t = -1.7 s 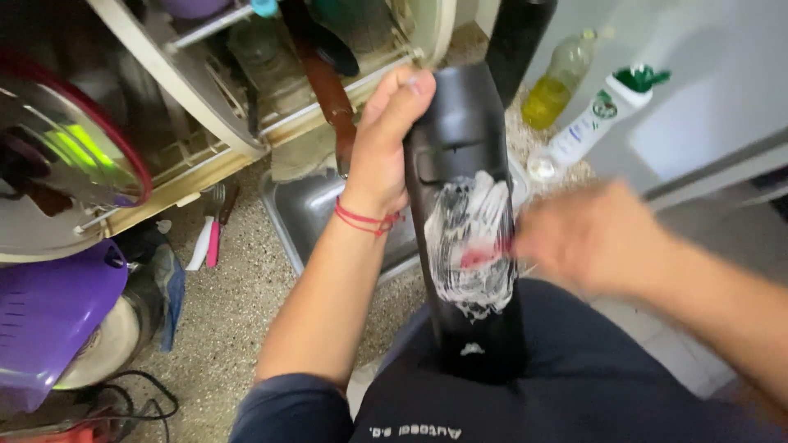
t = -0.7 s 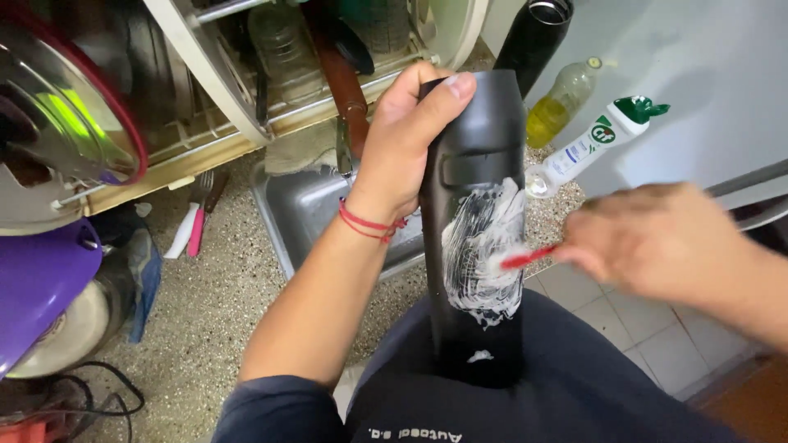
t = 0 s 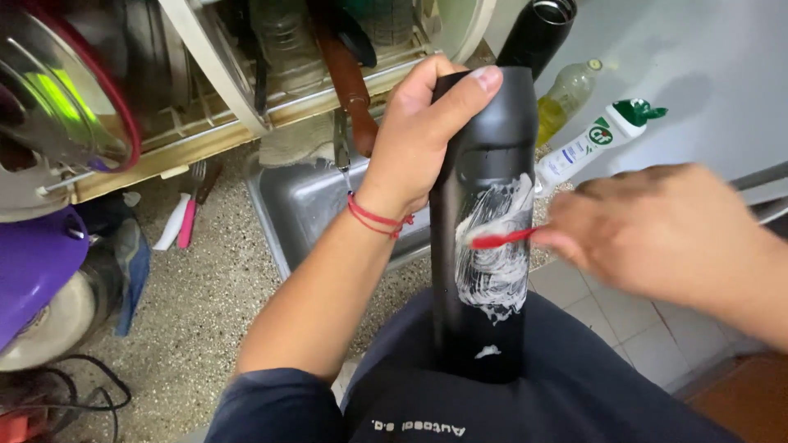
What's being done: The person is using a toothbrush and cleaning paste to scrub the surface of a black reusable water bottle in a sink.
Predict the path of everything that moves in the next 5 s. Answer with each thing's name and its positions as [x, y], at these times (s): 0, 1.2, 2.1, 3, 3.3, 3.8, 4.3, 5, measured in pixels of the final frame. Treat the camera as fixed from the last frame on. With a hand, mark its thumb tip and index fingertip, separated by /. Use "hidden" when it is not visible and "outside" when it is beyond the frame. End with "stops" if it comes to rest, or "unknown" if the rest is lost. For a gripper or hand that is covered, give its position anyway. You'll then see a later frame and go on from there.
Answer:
black water bottle with logo: [484, 225] [475, 224] [474, 219] [479, 220] [478, 219] [488, 217] [591, 218] [687, 257]
red and yellow toothbrush: [532, 233] [512, 266] [522, 276] [536, 232] [543, 218] [549, 248] [594, 238] [687, 250]
left hand: [492, 75]/[454, 106] [477, 78]/[446, 106] [470, 77]/[445, 103] [452, 86]/[427, 113] [436, 91]/[439, 87] [427, 101]/[418, 115] [536, 114]/[504, 136] [636, 172]/[610, 174]
right hand: [544, 239]/[577, 225] [513, 279]/[569, 250] [527, 285]/[581, 267] [532, 246]/[591, 242] [560, 231]/[593, 226] [568, 254]/[583, 238] [607, 231]/[633, 216] [704, 249]/[710, 211]

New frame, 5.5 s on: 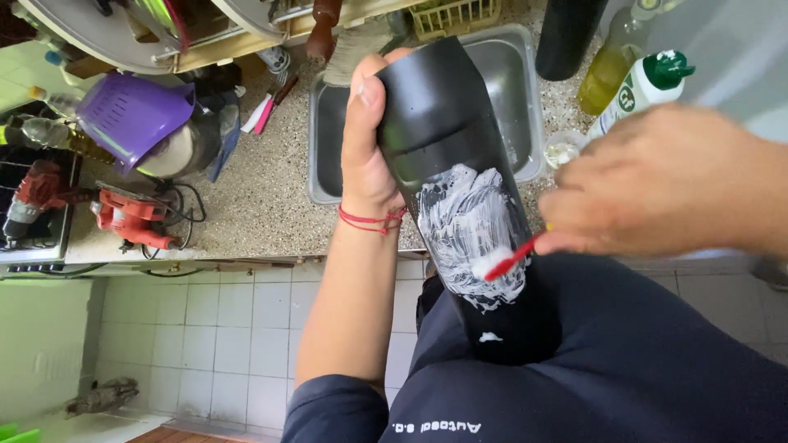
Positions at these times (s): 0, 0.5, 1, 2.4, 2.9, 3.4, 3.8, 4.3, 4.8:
black water bottle with logo: [461, 201] [471, 201] [481, 203] [505, 172] [493, 152] [474, 140] [440, 114] [406, 104] [393, 116]
red and yellow toothbrush: [533, 244] [529, 230] [544, 225] [553, 142] [611, 128] [531, 137] [468, 131] [419, 121] [409, 134]
left hand: [374, 84]/[382, 109] [386, 83]/[400, 83] [409, 73]/[409, 93] [476, 14]/[447, 59] [425, 37]/[483, 31] [439, 126]/[454, 122] [409, 116]/[417, 114] [380, 93]/[386, 96] [369, 111]/[375, 106]
right hand: [549, 252]/[601, 211] [544, 238]/[609, 214] [555, 235]/[616, 213] [568, 150]/[657, 142] [637, 145]/[584, 168] [513, 129]/[504, 129] [454, 115]/[455, 120] [411, 108]/[410, 115] [392, 125]/[399, 132]

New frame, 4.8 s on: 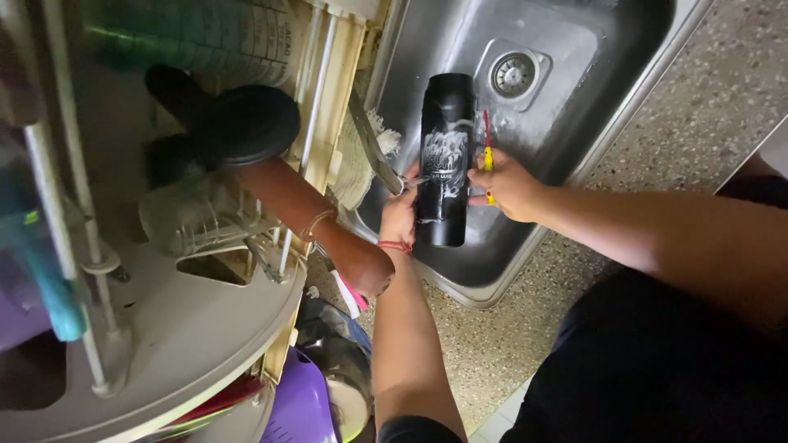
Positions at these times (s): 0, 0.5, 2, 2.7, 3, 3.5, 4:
black water bottle with logo: [446, 160] [442, 163] [441, 156] [442, 159] [439, 171] [444, 165] [489, 127]
red and yellow toothbrush: [488, 154] [484, 156] [484, 158] [484, 161] [478, 169] [491, 162] [553, 126]
left hand: [421, 186]/[416, 173] [416, 185]/[411, 168] [470, 174]/[423, 162] [455, 151]/[422, 161] [467, 160]/[415, 168] [462, 154]/[415, 151] [490, 105]/[446, 102]
right hand: [463, 170]/[476, 165] [461, 177]/[474, 168] [459, 176]/[473, 170] [461, 182]/[477, 174] [459, 195]/[475, 184] [461, 180]/[482, 172] [496, 140]/[524, 142]

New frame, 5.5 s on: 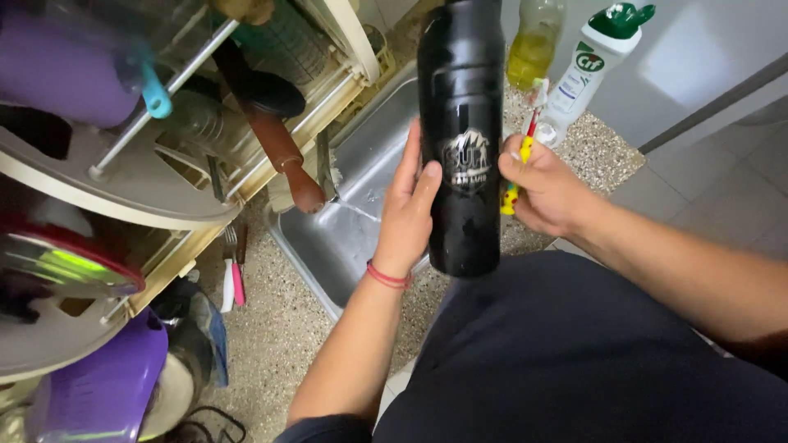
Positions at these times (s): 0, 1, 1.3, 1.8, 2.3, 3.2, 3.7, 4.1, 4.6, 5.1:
black water bottle with logo: [463, 138] [439, 169] [443, 170] [435, 173] [442, 174] [442, 173] [443, 174] [446, 173] [445, 179] [441, 181]
red and yellow toothbrush: [527, 144] [537, 186] [513, 189] [500, 193] [506, 187] [484, 219] [488, 199] [505, 197] [514, 214] [503, 215]
left hand: [435, 159]/[416, 117] [457, 228]/[413, 147] [462, 231]/[414, 149] [450, 227]/[419, 149] [455, 227]/[416, 158] [466, 228]/[421, 153] [460, 226]/[425, 147] [457, 234]/[425, 153] [459, 245]/[420, 159] [459, 244]/[416, 157]
right hand: [503, 155]/[509, 166] [542, 197]/[556, 191] [520, 201]/[545, 199] [506, 198]/[537, 204] [508, 192]/[530, 192] [486, 227]/[518, 220] [506, 207]/[531, 204] [505, 214]/[540, 210] [514, 226]/[547, 224] [503, 235]/[548, 235]

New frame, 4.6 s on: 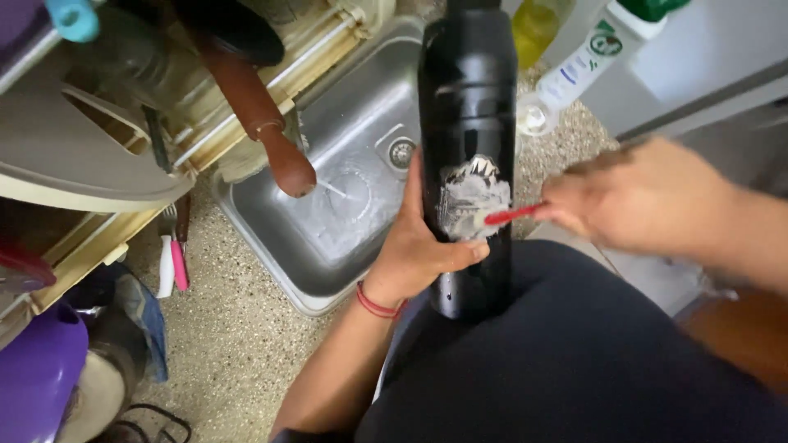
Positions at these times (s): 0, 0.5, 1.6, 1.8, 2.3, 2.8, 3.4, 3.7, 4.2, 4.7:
black water bottle with logo: [469, 165] [470, 168] [467, 169] [465, 177] [466, 178] [456, 175] [470, 182] [472, 182] stops
red and yellow toothbrush: [539, 209] [526, 210] [547, 187] [544, 207] [524, 197] [539, 167] [525, 185] [520, 191] [551, 172] [529, 231]
left hand: [484, 244]/[435, 137] [491, 245]/[437, 135] [477, 255]/[428, 139] [476, 264]/[429, 144] [481, 264]/[434, 139] [483, 254]/[416, 136] [496, 266]/[420, 142] [495, 266]/[420, 145] [493, 266]/[425, 145] [489, 270]/[425, 150]
right hand: [542, 224]/[571, 222] [527, 233]/[574, 235] [548, 198]/[579, 194] [545, 220]/[569, 217] [523, 208]/[550, 195] [545, 179]/[568, 188] [527, 203]/[556, 201] [522, 200]/[535, 197] [564, 186]/[605, 188] [533, 249]/[554, 228]

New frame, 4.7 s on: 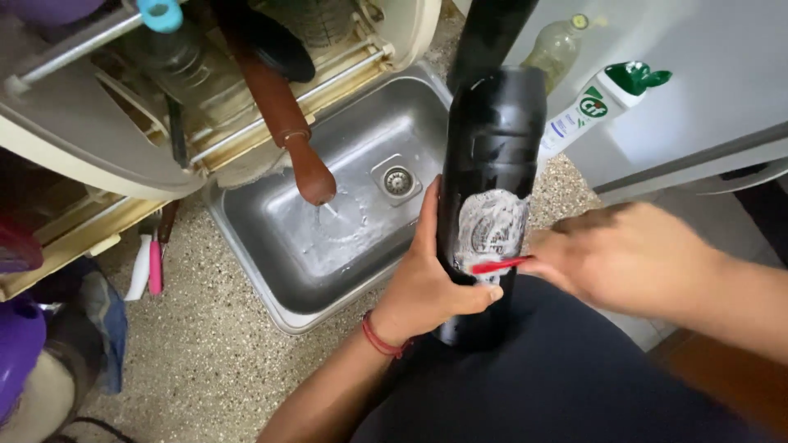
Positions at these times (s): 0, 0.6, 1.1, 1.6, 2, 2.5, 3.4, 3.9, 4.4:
black water bottle with logo: [488, 207] [479, 208] [468, 206] [471, 206] [470, 210] [475, 215] [481, 221] [485, 218] [473, 211]
red and yellow toothbrush: [527, 260] [529, 264] [522, 247] [547, 218] [518, 259] [556, 237] [562, 229] [545, 242] [549, 221]
left hand: [494, 291]/[439, 175] [487, 292]/[444, 173] [475, 303]/[441, 182] [475, 302]/[422, 186] [479, 301]/[426, 186] [481, 311]/[425, 192] [489, 314]/[438, 189] [489, 312]/[436, 190] [482, 304]/[432, 188]
right hand: [531, 276]/[549, 259] [534, 281]/[545, 257] [526, 260]/[551, 251] [554, 228]/[587, 218] [522, 278]/[537, 263] [566, 259]/[598, 249] [573, 246]/[598, 244] [543, 262]/[575, 253] [555, 237]/[579, 227]

